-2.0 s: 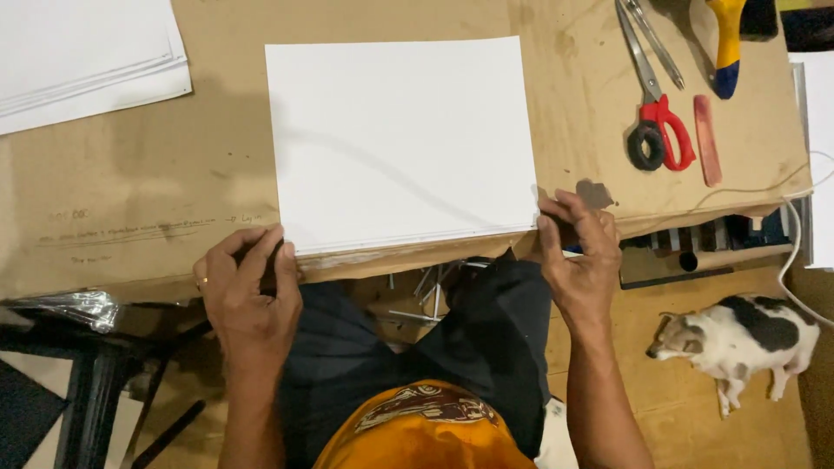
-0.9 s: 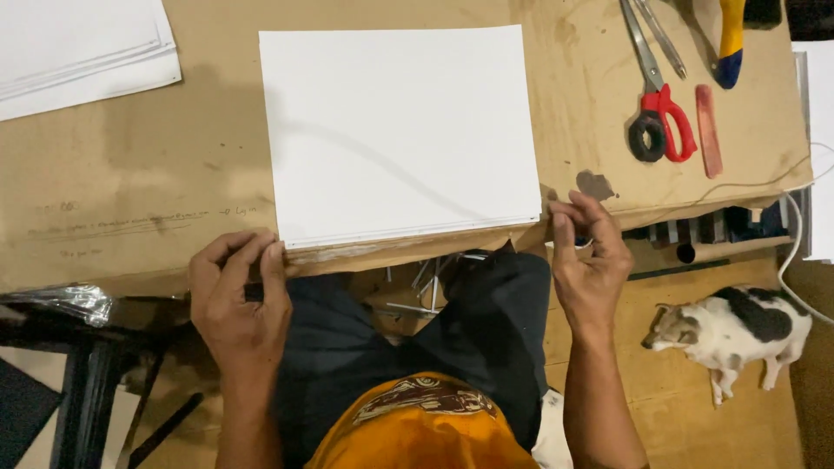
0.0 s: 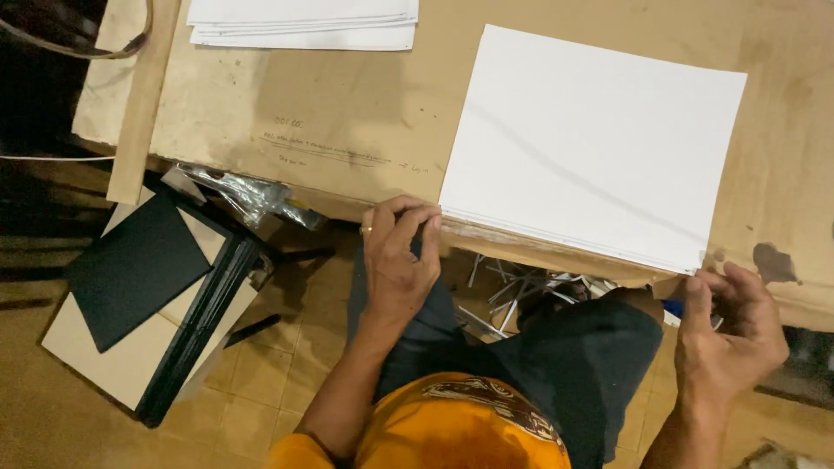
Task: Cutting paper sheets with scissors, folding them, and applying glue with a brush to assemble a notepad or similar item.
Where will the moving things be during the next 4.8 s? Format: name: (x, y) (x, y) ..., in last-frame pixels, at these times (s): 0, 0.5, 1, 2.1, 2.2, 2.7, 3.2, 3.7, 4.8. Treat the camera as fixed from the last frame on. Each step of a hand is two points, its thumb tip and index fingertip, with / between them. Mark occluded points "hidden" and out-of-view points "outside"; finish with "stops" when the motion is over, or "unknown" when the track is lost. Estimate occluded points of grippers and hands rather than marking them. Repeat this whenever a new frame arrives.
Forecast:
left hand: (434, 217)/(439, 210) (431, 220)/(438, 216) (450, 227)/(448, 216) (455, 238)/(444, 222) (445, 231)/(434, 215) (439, 244)/(436, 213) (437, 244)/(437, 215) (437, 250)/(432, 217) (555, 189)/(548, 169)
right hand: (698, 273)/(723, 265) (702, 272)/(725, 261) (704, 272)/(728, 261) (706, 275)/(727, 266) (714, 279)/(735, 268) (717, 282)/(735, 268) (711, 277)/(727, 267) (708, 281)/(736, 268) outside

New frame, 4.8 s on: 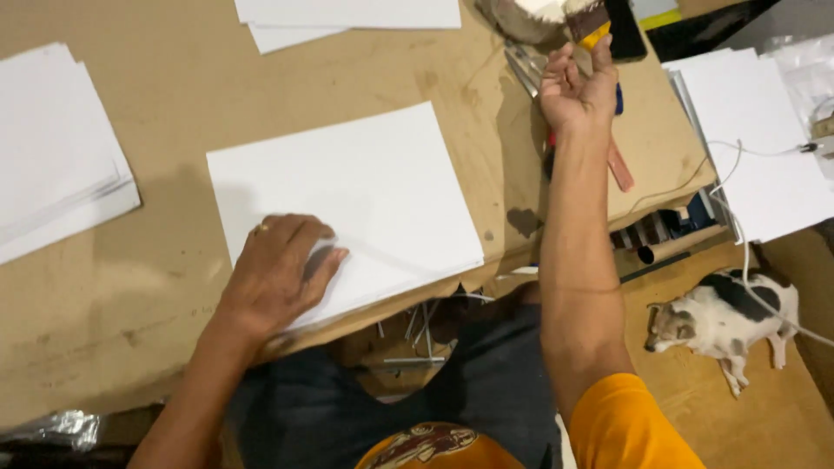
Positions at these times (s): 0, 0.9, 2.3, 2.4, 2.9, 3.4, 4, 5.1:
yellow and blue glue brush: (597, 42) (592, 49) outside outside outside outside (582, 157) (491, 273)
left hand: (340, 256)/(328, 241) (341, 246)/(332, 229) (364, 271)/(336, 214) (365, 277)/(337, 214) (368, 282)/(337, 214) (370, 273)/(337, 208) (362, 281)/(336, 223) (348, 277)/(336, 223)
right hand: (604, 35)/(573, 46) (600, 23)/outside outside outside outside outside (581, 133)/(587, 144) (455, 267)/(470, 275)

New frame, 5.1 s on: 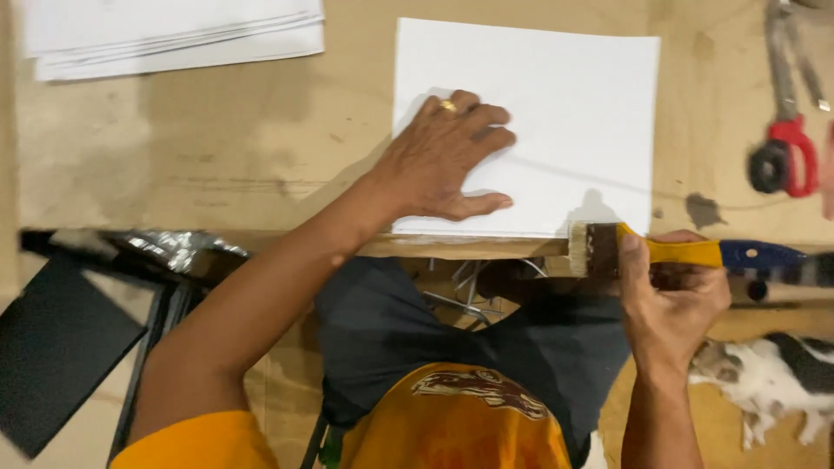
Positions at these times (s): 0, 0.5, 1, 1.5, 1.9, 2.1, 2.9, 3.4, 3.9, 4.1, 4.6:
yellow and blue glue brush: (665, 253) (607, 250) (669, 264) (479, 287) (414, 266) (378, 297) (489, 261) (742, 272) (753, 260) outside outside
left hand: (506, 204)/(509, 142) (503, 203)/(508, 141) (508, 190)/(501, 149) (506, 194)/(502, 146) (509, 195)/(504, 144) (508, 195)/(503, 145) (506, 193)/(502, 148) (504, 192)/(500, 144) (509, 189)/(503, 141) (507, 189)/(503, 141) (494, 157)/(481, 132)
right hand: (633, 234)/(644, 247) (559, 249)/(573, 241) (642, 241)/(647, 253) (470, 284)/(468, 279) (422, 268)/(420, 258) (390, 294)/(390, 285) (467, 266)/(476, 255) (690, 252)/(702, 252) (706, 245)/(709, 243) outside outside

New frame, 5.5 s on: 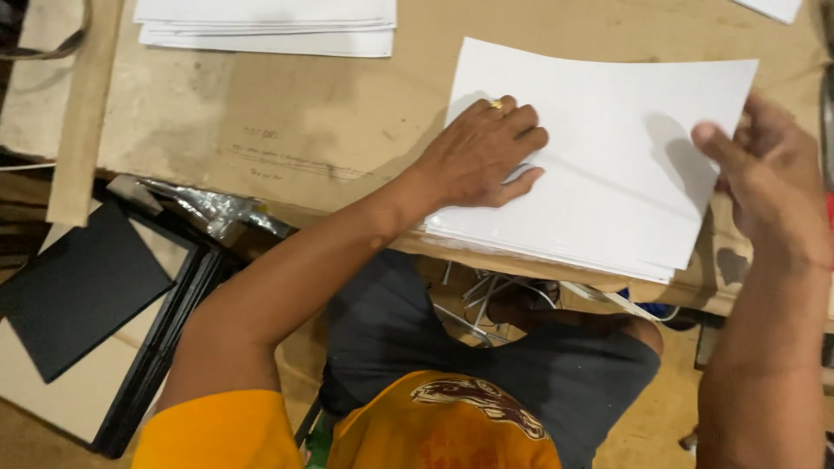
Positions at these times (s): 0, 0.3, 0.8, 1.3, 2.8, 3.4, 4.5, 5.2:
blank white paper sheet: (586, 156) (601, 153) (689, 128) (789, 263) (709, 211) (785, 230) (585, 175) (574, 179)
blank white paper sheet: hidden (606, 259) (606, 259) (551, 169) (633, 70) stops
left hand: (537, 173)/(532, 146) (543, 171)/(536, 136) (462, 109)/(466, 31) (467, 154)/(476, 60) (713, 66)/(716, 43) (704, 273)/(764, 265) (454, 159)/(441, 129) (451, 177)/(448, 136)
right hand: (693, 130)/(704, 104) (674, 170)/(734, 212) (749, 179)/(787, 131) (833, 367)/(783, 347) (746, 329)/(745, 297) (820, 266)/outside (668, 237)/(670, 227) (663, 233)/(661, 239)

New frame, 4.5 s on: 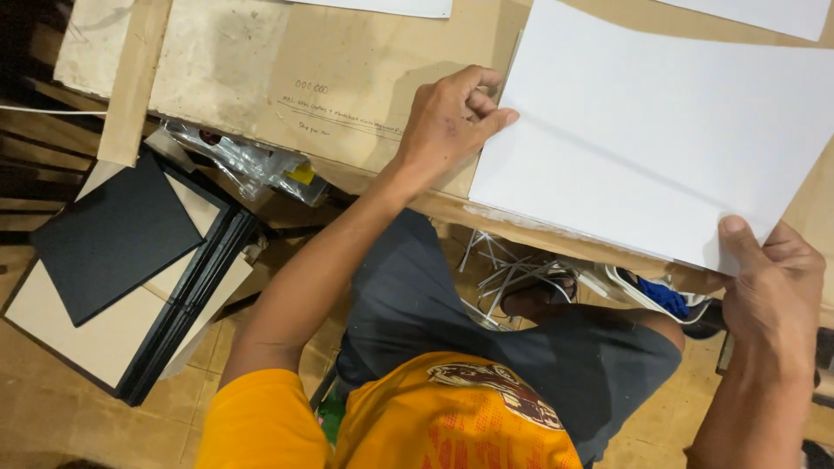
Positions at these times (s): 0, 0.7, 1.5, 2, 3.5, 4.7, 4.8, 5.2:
blank white paper sheet: (652, 141) (639, 145) (631, 148) (633, 147) (619, 145) (618, 148) (616, 149) (624, 145)
left hand: (512, 118)/(502, 86) (508, 136)/(511, 92) (489, 208)/(503, 197) (479, 214)/(498, 178) (476, 206)/(499, 188) (459, 218)/(476, 197) (456, 218)/(475, 197) (455, 212)/(479, 195)
right hand: (727, 216)/(728, 208) (721, 213)/(716, 221) (724, 222)/(724, 215) (725, 219)/(725, 218) (709, 221)/(725, 219) (717, 220)/(717, 212) stops

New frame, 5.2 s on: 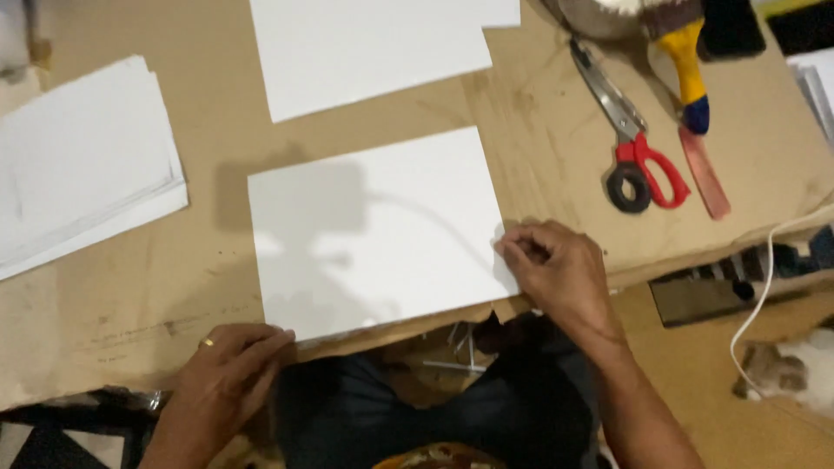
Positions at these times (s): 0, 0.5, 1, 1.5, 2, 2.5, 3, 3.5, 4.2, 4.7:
blank white paper sheet: (380, 232) (382, 233) (384, 232) (388, 238) (382, 215) (376, 219) (368, 221) stops
left hand: (278, 362)/(290, 335) (276, 365)/(294, 337) (285, 361)/(296, 333) (285, 370)/(297, 340) (282, 349)/(295, 324) (308, 346)/(290, 326) (329, 364)/(317, 323) (339, 355)/(321, 314) (325, 364)/(304, 320) (344, 355)/(331, 316)
right hand: (503, 247)/(505, 240) (519, 313)/(517, 285) (523, 303)/(517, 290) (527, 305)/(518, 292) (525, 282)/(518, 271) (500, 289)/(504, 274) (335, 352)/(322, 315) (491, 305)/(481, 277) (486, 302)/(480, 282) (361, 346)/(345, 308)

